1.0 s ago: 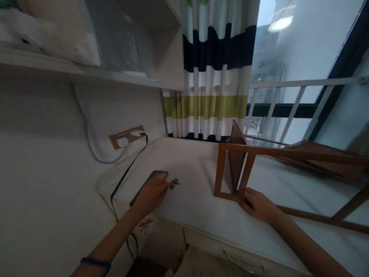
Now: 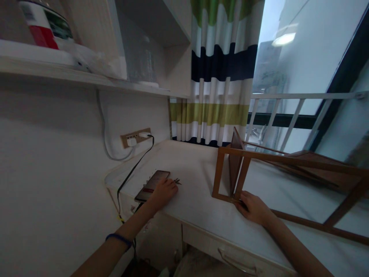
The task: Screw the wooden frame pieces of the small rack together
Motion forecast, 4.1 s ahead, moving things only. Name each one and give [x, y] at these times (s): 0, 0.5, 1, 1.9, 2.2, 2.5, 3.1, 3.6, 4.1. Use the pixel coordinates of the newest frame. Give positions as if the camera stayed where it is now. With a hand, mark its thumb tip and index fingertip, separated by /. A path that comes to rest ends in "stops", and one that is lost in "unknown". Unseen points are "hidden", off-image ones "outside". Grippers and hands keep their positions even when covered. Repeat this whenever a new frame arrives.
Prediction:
wooden ladder-shaped side frame: [303, 162] [295, 163] [296, 162] [302, 163] stops
left hand: [175, 190]/[176, 191] [227, 214]/[226, 213] [232, 209]/[232, 208] [229, 206]/[230, 207] [230, 206]/[230, 208] [231, 204]/[232, 206] [232, 204]/[231, 202] [232, 203]/[231, 196] [232, 203]/[230, 198]
right hand: [237, 203]/[238, 204] [237, 203]/[235, 202] [238, 203]/[235, 201] [238, 203]/[236, 202] [237, 204]/[236, 202] [236, 203]/[235, 201] [236, 203]/[236, 201] [236, 203]/[235, 200] [242, 191]/[239, 193]

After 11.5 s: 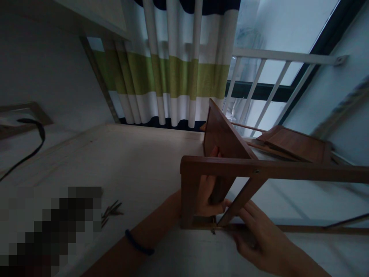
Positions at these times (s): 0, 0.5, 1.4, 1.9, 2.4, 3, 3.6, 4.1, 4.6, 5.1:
wooden ladder-shaped side frame: hidden hidden [308, 169] [323, 170] stops
brown wooden shelf panel: [223, 152] [225, 152] [226, 150] [227, 151] [228, 150] [226, 150] [226, 150] [226, 150] [217, 120] [217, 120]
small L-shaped hex key: hidden [245, 246] [218, 255] [215, 245] [214, 241] [214, 242] [213, 242] [214, 240] stops
left hand: [231, 206]/[220, 154] [229, 204]/[228, 165] [229, 206]/[226, 167] [228, 205]/[226, 174] [230, 206]/[226, 183] [229, 208]/[227, 165] unknown

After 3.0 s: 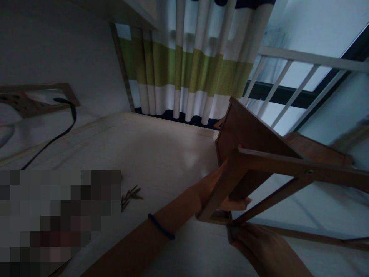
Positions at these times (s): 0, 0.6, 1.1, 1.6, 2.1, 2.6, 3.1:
wooden ladder-shaped side frame: [357, 179] [357, 179] [357, 179] [357, 179] [357, 179] outside outside
brown wooden shelf panel: [251, 148] [250, 148] [250, 148] [247, 187] stops
small L-shaped hex key: [230, 235] [231, 235] [231, 234] [233, 233] [233, 235] [234, 236] [244, 248]
right hand: [238, 241]/[232, 241] [236, 237]/[232, 242] [239, 240]/[229, 239] [237, 240]/[229, 240] [238, 240]/[228, 238] [238, 239]/[229, 237] [244, 246]/[238, 250]

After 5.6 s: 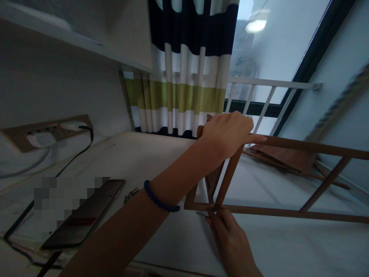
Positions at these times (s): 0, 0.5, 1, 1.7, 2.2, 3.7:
small L-shaped hex key: [205, 215] [217, 216] [216, 221] [205, 216] [208, 215] [202, 224]
right hand: [209, 222]/[207, 214] [219, 219]/[223, 211] [224, 227]/[222, 223] [204, 226]/[201, 220] [208, 215]/[206, 213] [209, 225]/[203, 223]

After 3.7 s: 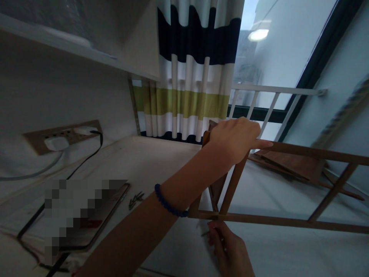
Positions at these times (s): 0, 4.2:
small metal screw: [216, 219] [218, 227]
right hand: [214, 234]/[208, 232] [218, 244]/[206, 235]

